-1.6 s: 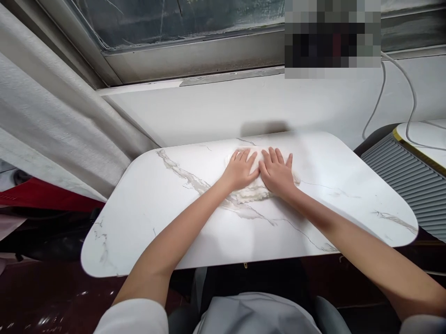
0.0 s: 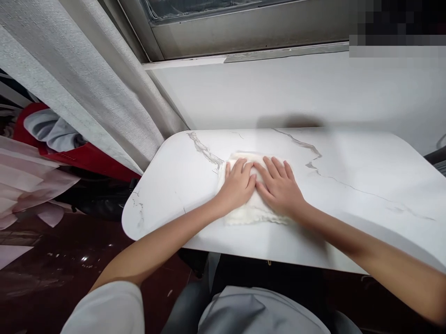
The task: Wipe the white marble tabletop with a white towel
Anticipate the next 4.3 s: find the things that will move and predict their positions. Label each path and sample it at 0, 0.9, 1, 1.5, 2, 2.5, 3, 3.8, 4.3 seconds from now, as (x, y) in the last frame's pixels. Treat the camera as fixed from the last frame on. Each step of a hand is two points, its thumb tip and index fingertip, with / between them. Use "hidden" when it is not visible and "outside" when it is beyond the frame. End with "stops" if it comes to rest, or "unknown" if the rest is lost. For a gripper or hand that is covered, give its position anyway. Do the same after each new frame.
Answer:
white towel: (255, 191) (239, 142) (236, 142) (225, 160) (219, 205) (191, 220) (206, 168) (196, 144) (183, 166)
left hand: (252, 175)/(255, 167) (236, 130)/(240, 127) (232, 130)/(237, 127) (222, 148)/(227, 143) (215, 190)/(222, 179) (185, 205)/(194, 191) (201, 157)/(207, 152) (194, 136)/(199, 131) (180, 158)/(187, 149)
right hand: (258, 181)/(254, 165) (240, 134)/(240, 125) (236, 134)/(236, 126) (226, 154)/(228, 142) (216, 206)/(217, 183) (184, 224)/(187, 196) (203, 166)/(203, 153) (196, 141)/(197, 132) (180, 165)/(183, 151)

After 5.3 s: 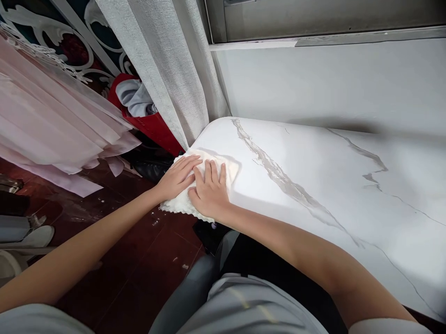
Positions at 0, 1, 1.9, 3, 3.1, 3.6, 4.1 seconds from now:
white towel: (197, 184) (235, 131) (220, 150) (221, 187) (223, 177) (237, 140) (253, 134)
left hand: (195, 174)/(204, 162) (234, 124)/(239, 119) (219, 142)/(223, 133) (221, 175)/(226, 162) (223, 167)/(228, 155) (237, 131)/(240, 125) (254, 124)/(256, 119)
right hand: (190, 186)/(196, 167) (232, 129)/(234, 120) (216, 150)/(220, 137) (217, 190)/(221, 169) (221, 180)/(223, 161) (238, 139)/(237, 129) (255, 131)/(253, 121)

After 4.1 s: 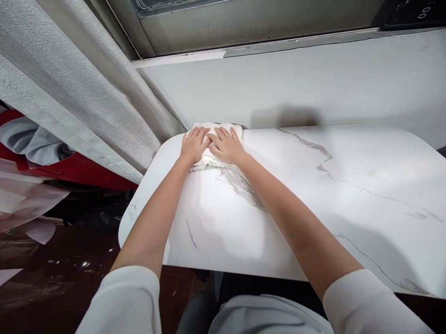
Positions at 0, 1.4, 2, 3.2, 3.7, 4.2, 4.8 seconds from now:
white towel: (211, 148) (235, 229) (242, 182) (265, 146) (275, 179) (291, 231) (316, 214)
left hand: (209, 138)/(211, 131) (230, 216)/(228, 195) (238, 170)/(238, 157) (263, 136)/(259, 127) (271, 165)/(266, 152) (285, 217)/(280, 192) (320, 200)/(312, 179)
right hand: (211, 145)/(208, 135) (235, 237)/(229, 208) (243, 182)/(238, 165) (271, 135)/(265, 127) (278, 168)/(272, 153) (291, 222)/(283, 196) (327, 205)/(313, 181)

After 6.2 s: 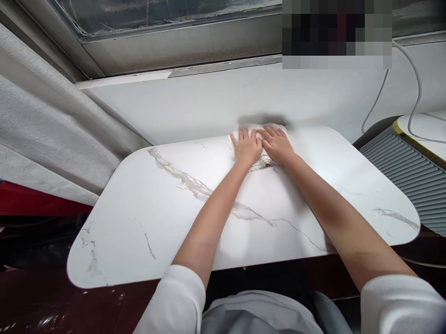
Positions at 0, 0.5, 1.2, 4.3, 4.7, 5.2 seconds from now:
white towel: (261, 148) (274, 178) (314, 215) (365, 221) (370, 201) (333, 157)
left hand: (257, 138)/(255, 131) (271, 166)/(265, 153) (321, 213)/(309, 183) (386, 223)/(365, 192) (391, 199)/(372, 175) (340, 150)/(332, 139)
right hand: (264, 139)/(257, 131) (276, 167)/(268, 155) (320, 207)/(305, 183) (375, 211)/(357, 188) (381, 190)/(365, 171) unknown

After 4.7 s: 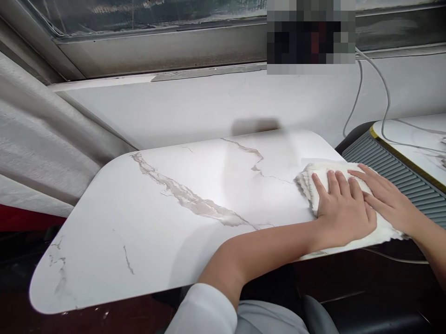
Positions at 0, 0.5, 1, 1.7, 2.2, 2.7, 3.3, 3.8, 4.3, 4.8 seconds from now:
white towel: (351, 203) (316, 161) (299, 146) (312, 155) (348, 214) (334, 236) (300, 220) (274, 160) (254, 154) (246, 160)
left hand: (368, 202)/(351, 178) (322, 155)/(315, 144) (303, 137)/(301, 130) (316, 152)/(311, 140) (370, 215)/(353, 189) (347, 235)/(337, 212) (305, 206)/(300, 185) (271, 147)/(271, 140) (251, 142)/(251, 135) (243, 150)/(241, 141)

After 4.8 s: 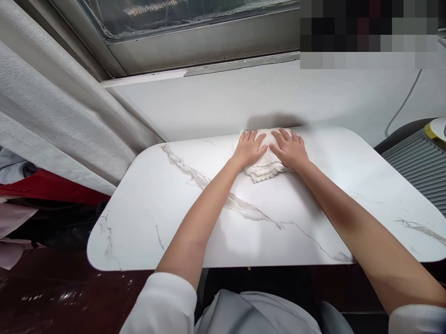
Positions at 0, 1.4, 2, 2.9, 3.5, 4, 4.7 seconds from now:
white towel: (268, 156) (252, 229) (244, 174) (234, 150) (219, 165) (213, 223) (183, 232)
left hand: (266, 146)/(264, 136) (249, 212)/(255, 192) (243, 155)/(244, 145) (232, 135)/(232, 129) (217, 149)/(218, 142) (208, 203)/(215, 186) (179, 209)/(189, 191)
right hand: (270, 143)/(272, 133) (256, 216)/(257, 185) (246, 158)/(248, 144) (237, 137)/(235, 131) (221, 153)/(222, 143) (213, 213)/(216, 189) (177, 231)/(177, 204)

